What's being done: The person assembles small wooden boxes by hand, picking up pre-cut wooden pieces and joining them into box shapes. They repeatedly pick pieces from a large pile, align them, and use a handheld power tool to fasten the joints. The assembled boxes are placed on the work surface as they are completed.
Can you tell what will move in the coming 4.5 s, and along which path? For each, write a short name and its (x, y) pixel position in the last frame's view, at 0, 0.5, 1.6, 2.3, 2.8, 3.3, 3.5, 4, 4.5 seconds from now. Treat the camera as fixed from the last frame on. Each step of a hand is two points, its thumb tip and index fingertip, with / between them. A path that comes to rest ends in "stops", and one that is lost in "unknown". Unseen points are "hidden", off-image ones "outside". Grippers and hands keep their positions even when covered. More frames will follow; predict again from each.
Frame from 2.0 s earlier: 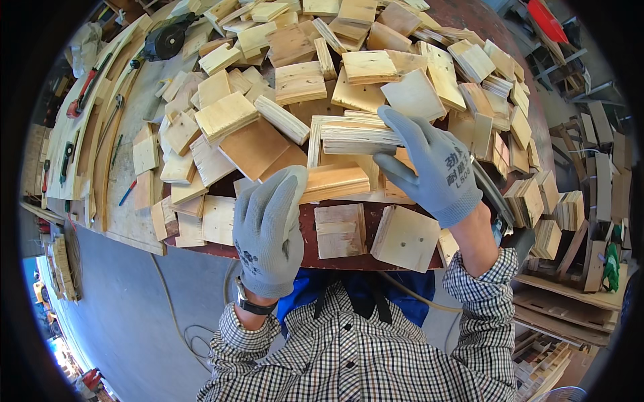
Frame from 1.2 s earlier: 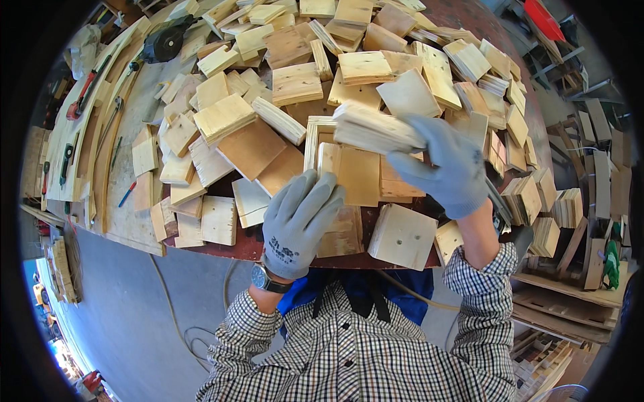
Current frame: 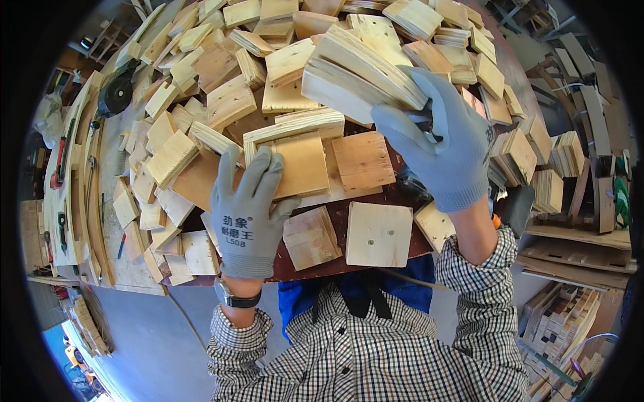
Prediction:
blue pneumatic nail gun: (462, 178) (462, 178) (462, 178) (462, 178) (462, 178) (462, 178) (450, 170) (441, 168) (448, 159)
orange-tan plywood square: (370, 66) (287, 88) (290, 164) (299, 162) (288, 162) (285, 165) (281, 168) (175, 179) (216, 225)
white-streaked plywood square: (342, 92) hidden (301, 86) stops
left hand: (294, 200)/(275, 160) (298, 201)/(280, 163) (290, 208)/(283, 190) (297, 195)/(294, 152) (294, 196)/(280, 156) (293, 201)/(278, 141) (295, 203)/(279, 134) (188, 217)/(161, 178) (247, 249)/(227, 226)
right hand: (371, 122)/(399, 73) (325, 109)/(317, 74) (325, 200)/(315, 156) (423, 156)/(411, 118) (412, 221)/(418, 182) (441, 219)/(457, 181) (436, 217)/(453, 179) (434, 203)/(444, 155) (447, 183)/(456, 145)

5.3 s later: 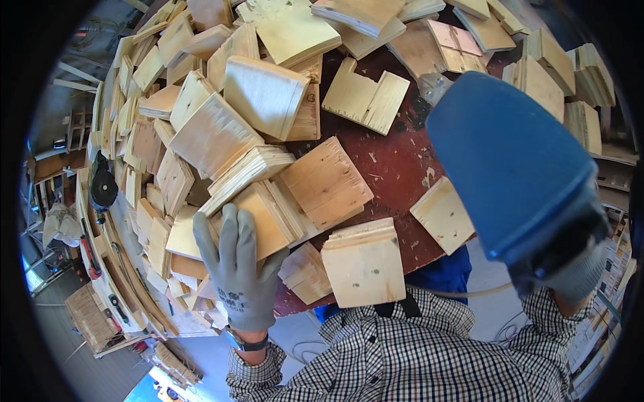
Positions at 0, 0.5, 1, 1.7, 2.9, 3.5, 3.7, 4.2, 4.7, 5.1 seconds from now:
blue pneumatic nail gun: (513, 176) (483, 178) (492, 163) (466, 159) (427, 177) (430, 169) (436, 161) (438, 145) (448, 147) (341, 197)
left hand: (280, 249)/(243, 212) (287, 255)/(239, 220) (290, 252)/(243, 218) (288, 253)/(248, 221) (272, 243)/(281, 203) (291, 260)/(247, 203) (286, 263)/(227, 225) (283, 249)/(244, 220) (285, 248)/(244, 226) (292, 246)/(240, 230)
right hand: (520, 215)/(539, 165) (507, 210)/(521, 158) (502, 215)/(516, 156) (497, 210)/(507, 145) (439, 225)/(438, 147) (446, 210)/(441, 149) (454, 199)/(453, 148) (458, 188)/(464, 164) (464, 207)/(471, 171) (394, 237)/(394, 196)

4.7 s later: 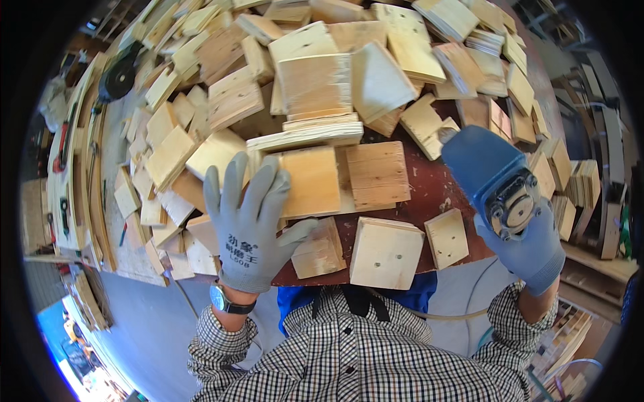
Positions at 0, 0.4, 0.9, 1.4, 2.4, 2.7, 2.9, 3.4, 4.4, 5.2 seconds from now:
blue pneumatic nail gun: (490, 179) (423, 177) (381, 137) (373, 135) (458, 156) (519, 164) (513, 172) (484, 159) (480, 177) (306, 111)
left hand: (301, 219)/(281, 179) (313, 218)/(275, 181) (307, 212)/(279, 179) (290, 214)/(277, 177) (289, 215)/(282, 167) (295, 217)/(285, 166) (299, 218)/(284, 169) (294, 212)/(287, 167) (325, 272)/(309, 239) (286, 213)/(280, 192)
right hand: (477, 226)/(487, 205) (438, 226)/(435, 202) (391, 184)/(395, 174) (388, 189)/(394, 172) (457, 219)/(466, 175) (513, 222)/(526, 184) (509, 230)/(520, 202) (483, 218)/(493, 183) (464, 228)/(468, 172) (405, 216)/(377, 138)

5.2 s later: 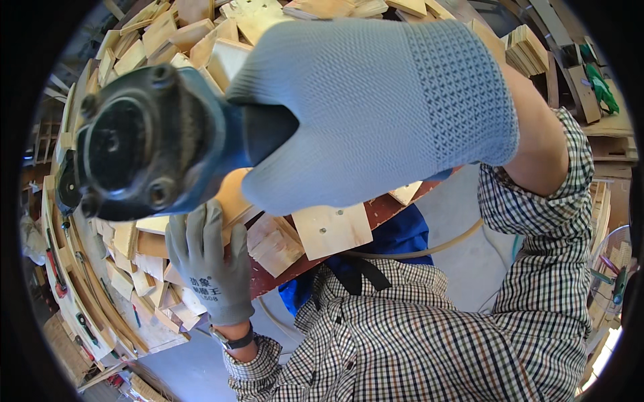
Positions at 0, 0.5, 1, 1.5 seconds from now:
blue pneumatic nail gun: (171, 141) (250, 103) (258, 124) (260, 125)
left hand: (233, 228)/(215, 213) (247, 217)/(218, 206) (253, 218)/(230, 206) (252, 219)/(233, 205)
right hand: (307, 177)/(255, 120) (307, 172)/(311, 139) (282, 181)/(289, 149) (284, 183)/(292, 146)

